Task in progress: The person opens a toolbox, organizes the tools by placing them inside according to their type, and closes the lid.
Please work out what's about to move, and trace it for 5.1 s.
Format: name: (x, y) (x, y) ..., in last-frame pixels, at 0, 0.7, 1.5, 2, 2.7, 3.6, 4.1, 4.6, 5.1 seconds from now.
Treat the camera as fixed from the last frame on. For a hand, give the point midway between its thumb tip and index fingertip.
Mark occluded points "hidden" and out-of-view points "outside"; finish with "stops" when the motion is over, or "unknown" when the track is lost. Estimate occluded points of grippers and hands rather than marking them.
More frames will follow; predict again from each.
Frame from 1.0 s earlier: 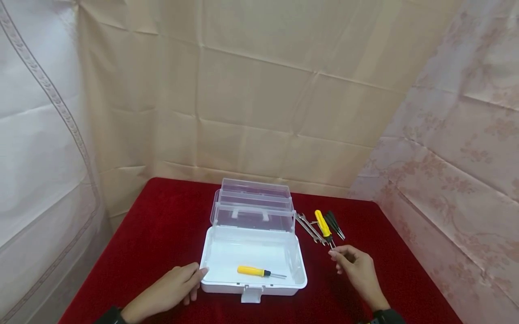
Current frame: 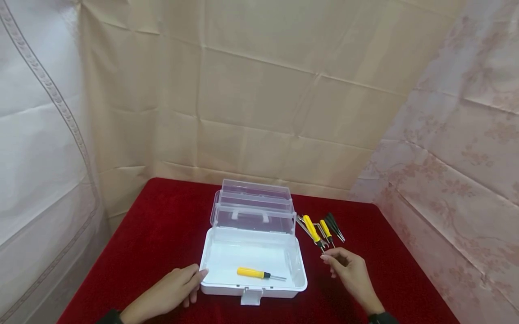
yellow-handled screwdriver: (313, 232) (307, 234) (302, 238) (297, 239) (290, 243) (281, 249) (275, 256) (267, 267) (264, 273)
right hand: (324, 255) (319, 256) (316, 259) (313, 261) (308, 263) (301, 267) (296, 270) (291, 275) (290, 279)

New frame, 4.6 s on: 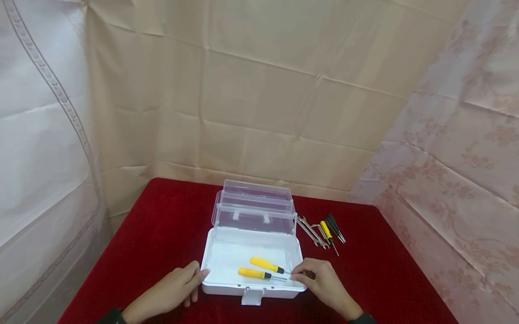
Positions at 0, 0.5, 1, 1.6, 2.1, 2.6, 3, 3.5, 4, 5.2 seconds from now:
yellow-handled screwdriver: (268, 266) (265, 273) (262, 281) stops
yellow-handled screwdriver: (328, 232) (328, 232) (328, 232) (328, 232) (330, 235) (338, 229) (337, 223) (332, 221) (328, 223) (314, 228)
right hand: (291, 276) (291, 279) (293, 272) (337, 250) (339, 255) (345, 250) (343, 244) (339, 245) (336, 247) (325, 251)

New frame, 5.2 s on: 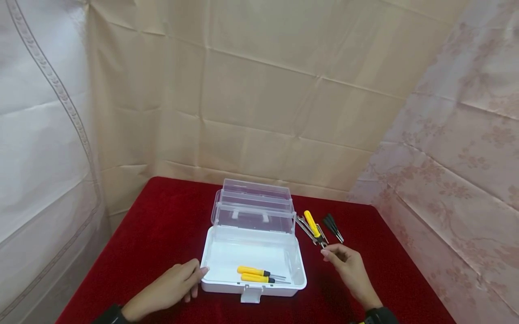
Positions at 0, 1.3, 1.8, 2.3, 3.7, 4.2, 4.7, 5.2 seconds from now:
yellow-handled screwdriver: (313, 227) (299, 234) (295, 236) (290, 239) (269, 262) (264, 270) hidden hidden
right hand: (323, 250) (312, 256) (308, 258) (305, 260) (291, 272) (289, 276) (288, 277) (331, 237)

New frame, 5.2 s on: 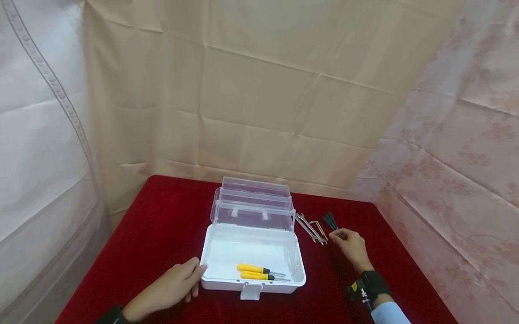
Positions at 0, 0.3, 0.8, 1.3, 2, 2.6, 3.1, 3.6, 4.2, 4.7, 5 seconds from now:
larger silver open-end wrench: (312, 229) (312, 229) (310, 227) (313, 230) (324, 234) (327, 231) (326, 231) (323, 228) (320, 225) (317, 225) (314, 225)
right hand: (331, 235) (338, 238) (317, 240) (324, 246) (337, 249) (340, 246) (340, 245) (336, 242) (334, 241) (331, 239) (330, 239)

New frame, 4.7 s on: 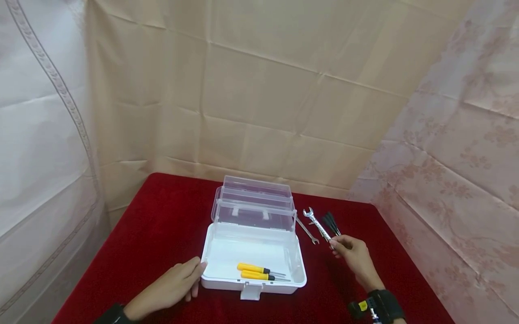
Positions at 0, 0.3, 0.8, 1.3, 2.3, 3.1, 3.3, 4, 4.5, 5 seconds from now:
larger silver open-end wrench: (319, 226) (316, 226) (312, 228) (308, 230) (305, 231) (301, 230) (298, 231) (294, 232) (291, 232) (285, 232)
right hand: (332, 240) (330, 240) (326, 241) (324, 242) (322, 242) (318, 241) (316, 241) (313, 241) (310, 240) (305, 239)

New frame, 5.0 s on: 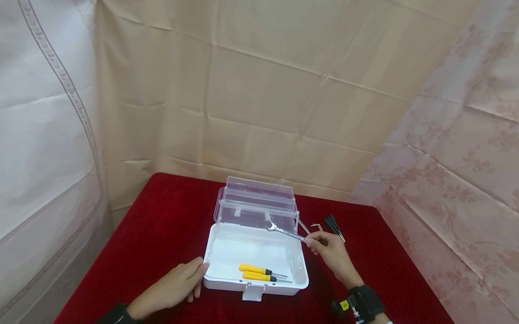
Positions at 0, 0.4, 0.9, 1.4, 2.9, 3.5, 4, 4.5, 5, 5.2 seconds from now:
larger silver open-end wrench: (287, 233) (283, 232) (279, 233) (275, 235) (268, 236) stops
smaller silver open-end wrench: (307, 229) (307, 229) (307, 229) (307, 229) (307, 230) (308, 230) (312, 230) (321, 226) stops
right hand: (307, 240) (303, 239) (300, 237) (297, 235) (314, 242) (317, 246) (322, 244) (329, 241) stops

